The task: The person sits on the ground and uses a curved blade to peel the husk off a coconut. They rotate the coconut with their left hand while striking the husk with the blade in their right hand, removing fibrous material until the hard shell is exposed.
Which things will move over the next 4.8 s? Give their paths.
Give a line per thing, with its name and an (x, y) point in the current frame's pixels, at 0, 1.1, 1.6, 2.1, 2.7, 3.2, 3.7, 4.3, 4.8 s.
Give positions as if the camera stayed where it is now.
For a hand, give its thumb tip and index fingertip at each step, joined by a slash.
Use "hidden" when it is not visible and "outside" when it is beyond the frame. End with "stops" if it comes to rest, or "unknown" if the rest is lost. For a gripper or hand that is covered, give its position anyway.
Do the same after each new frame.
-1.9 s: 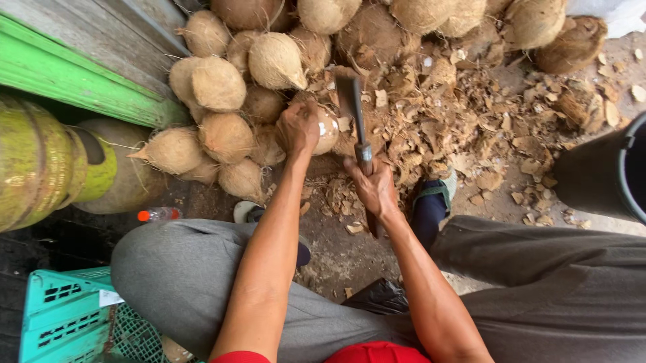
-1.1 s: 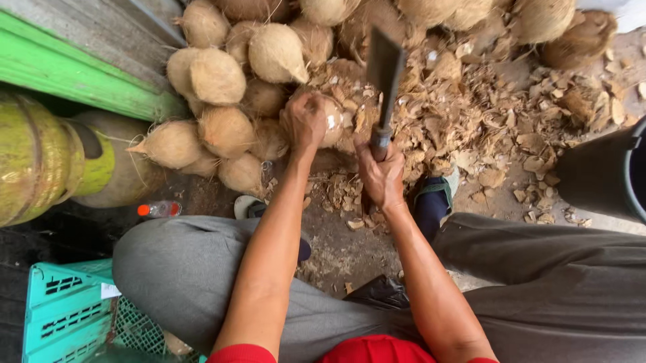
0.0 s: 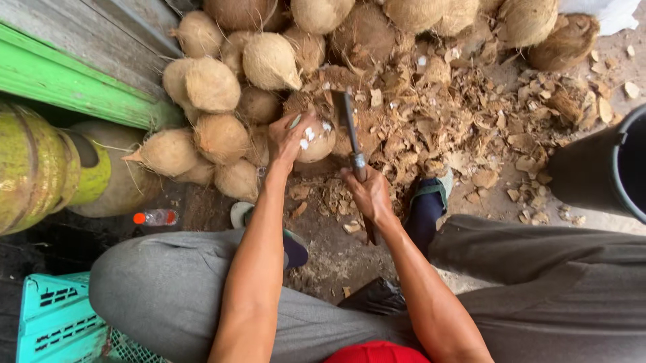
wooden-handled cleaver: (358, 156) (375, 149) (377, 145) (357, 154) (366, 154) (374, 146) (357, 153) (352, 163) (355, 158)
left hand: (314, 110)/(308, 113) (314, 101)/(315, 114) (311, 102)/(313, 114) (308, 98)/(309, 107) (302, 97)/(306, 112) (331, 118)/(302, 119) (318, 116)/(296, 109) (296, 103)/(298, 116) (305, 108)/(303, 117)
right hand: (345, 169)/(353, 183) (358, 162)/(358, 172) (359, 160)/(367, 174) (350, 168)/(351, 175) (354, 164)/(359, 175) (357, 163)/(365, 179) (345, 172)/(351, 180) (342, 173)/(355, 189) (347, 166)/(353, 181)

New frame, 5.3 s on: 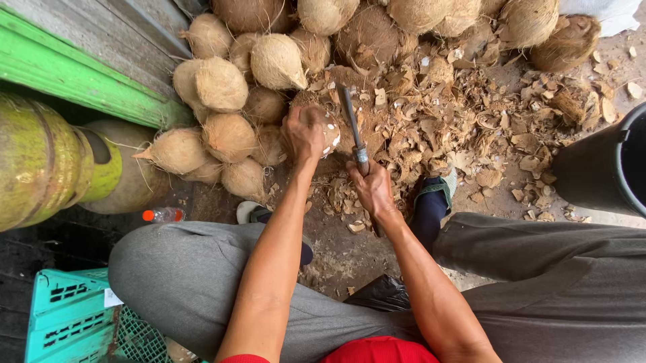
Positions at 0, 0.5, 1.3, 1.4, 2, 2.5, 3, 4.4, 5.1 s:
wooden-handled cleaver: (360, 151) (356, 154) (351, 155) (357, 149) (348, 162) (357, 151) (357, 139) (387, 138) (378, 148)
brown coconut with white patches: (316, 132) (314, 133) (306, 140) (305, 133) (308, 138) (311, 135) (308, 134) (299, 139) (315, 143)
left hand: (315, 106)/(315, 118) (312, 105)/(314, 107) (303, 112)/(295, 118) (297, 115)/(296, 120) (294, 114)/(301, 128) (299, 116)/(298, 113) (298, 106)/(302, 122) (285, 117)/(286, 126) (304, 115)/(305, 121)
right hand: (353, 163)/(359, 175) (349, 162)/(355, 176) (342, 165)/(351, 172) (348, 170)/(352, 181) (348, 169)/(352, 175) (351, 161)/(357, 167) (347, 157)/(358, 164) (373, 154)/(378, 168) (365, 165)/(369, 176)

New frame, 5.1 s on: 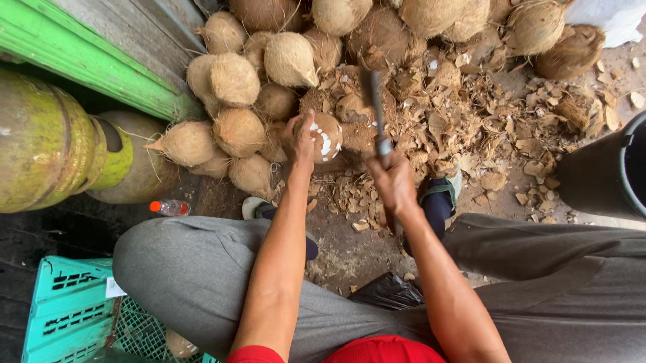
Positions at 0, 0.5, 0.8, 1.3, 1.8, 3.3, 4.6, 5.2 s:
wooden-handled cleaver: (383, 143) (354, 161) (366, 157) (363, 148) (361, 147) (447, 124) (382, 125) (422, 101)
brown coconut with white patches: (318, 137) (313, 137) (320, 135) (323, 132) (318, 129) (143, 341) hidden hidden
pale fibrous coconut: (290, 59) (290, 59) (290, 59) (290, 59) (290, 59) (290, 59) (299, 53) (349, 99)
left hand: (308, 109)/(308, 115) (304, 105)/(302, 109) (311, 109)/(307, 117) (328, 128)/(317, 113) (314, 116)/(309, 125) (162, 314)/(153, 329) (284, 86)/(305, 29) (365, 118)/(340, 74)
right hand: (369, 160)/(373, 171) (351, 163)/(355, 177) (357, 164)/(360, 172) (355, 165)/(358, 179) (350, 166)/(362, 181) (426, 138)/(424, 147) (383, 139)/(386, 146) (405, 115)/(406, 129)

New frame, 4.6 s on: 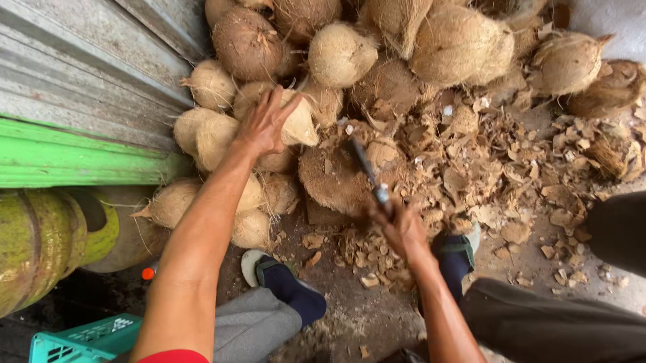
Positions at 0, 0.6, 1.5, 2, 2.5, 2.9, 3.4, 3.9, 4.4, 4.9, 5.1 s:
wooden-handled cleaver: (381, 192) (425, 192) (394, 220) (390, 217) (376, 223) (446, 224) (431, 237) (380, 236) (375, 221) (388, 223) (393, 212)
pale fibrous coconut: (289, 118) (341, 176) (348, 175) (346, 183) (323, 176) (331, 183) (331, 187) (331, 187) (324, 180) (322, 180) (319, 182)
left hand: (275, 144)/(296, 87) (361, 190)/(333, 144) (347, 148)/(338, 148) (349, 155)/(337, 145) (334, 166)/(304, 144) (325, 159)/(316, 151) (329, 166)/(317, 151) (330, 163)/(318, 150) (329, 162)/(317, 153) (314, 156)/(306, 150) (316, 156)/(305, 150)
right hand: (381, 209)/(386, 215) (403, 200)/(405, 212) (372, 228)/(377, 244) (369, 221)/(379, 241) (364, 235)/(368, 239) (408, 226)/(409, 248) (396, 229)/(399, 249) (368, 229)/(377, 243) (361, 232)/(371, 247) (364, 222)/(366, 237) (376, 219)/(383, 239)

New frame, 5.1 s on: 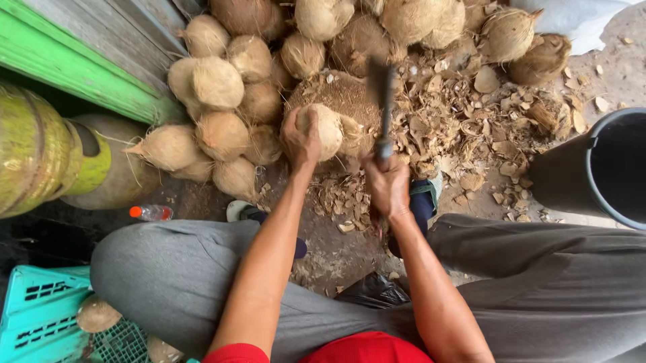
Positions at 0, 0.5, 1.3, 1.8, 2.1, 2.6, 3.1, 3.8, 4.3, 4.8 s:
wooden-handled cleaver: (384, 145) (404, 136) (373, 120) (377, 120) (377, 120) (377, 120) (377, 120) (411, 105) (376, 164) (370, 172)
pale fibrous coconut: (317, 132) (318, 129) (320, 145) (313, 134) (314, 146) (327, 114) (334, 129) (328, 139) stops
tuft of husk fibers: (352, 136) (352, 136) (352, 136) (342, 149) (367, 154) hidden hidden hidden hidden hidden
left hand: (315, 109)/(304, 107) (316, 117)/(305, 113) (314, 131)/(304, 119) (331, 127)/(295, 110) (328, 124)/(305, 116) (340, 122)/(319, 89) (360, 146)/(333, 99) (345, 153)/(320, 107) (327, 116)/(320, 108) (323, 116)/(317, 109)
right hand: (368, 161)/(374, 179) (377, 154)/(380, 171) (369, 120)/(382, 104) (339, 152)/(343, 164) (366, 153)/(369, 157) (594, 122)/(594, 121) (562, 121)/(569, 113) (394, 145)/(399, 135) (366, 180)/(373, 186) (363, 182)/(371, 190)

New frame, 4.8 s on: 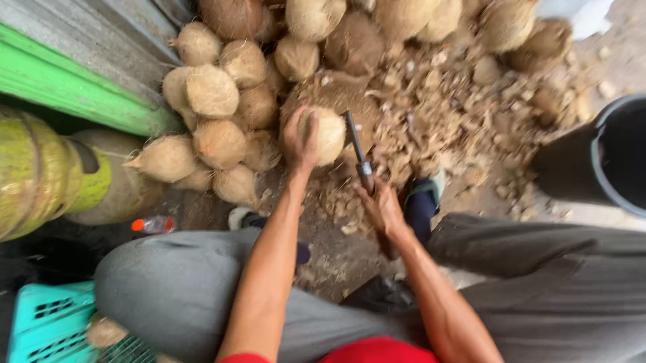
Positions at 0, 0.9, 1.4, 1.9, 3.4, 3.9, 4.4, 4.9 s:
wooden-handled cleaver: (364, 167) (353, 119) (540, 53) (629, 70) (395, 150) (363, 158) (384, 162) (362, 163)
left hand: (314, 113)/(308, 106) (308, 120)/(304, 107) (305, 116)/(295, 102) (305, 109)/(309, 113) (309, 119)/(311, 112) (311, 114)/(312, 110) (315, 125)/(309, 118) (304, 113)/(294, 109)
right hand: (357, 178)/(366, 186) (354, 143)/(355, 138) (538, 82)/(533, 82) (605, 88)/(596, 92) (368, 167)/(373, 173) (364, 167)/(368, 178) (365, 164)/(370, 176) (352, 176)/(362, 187)

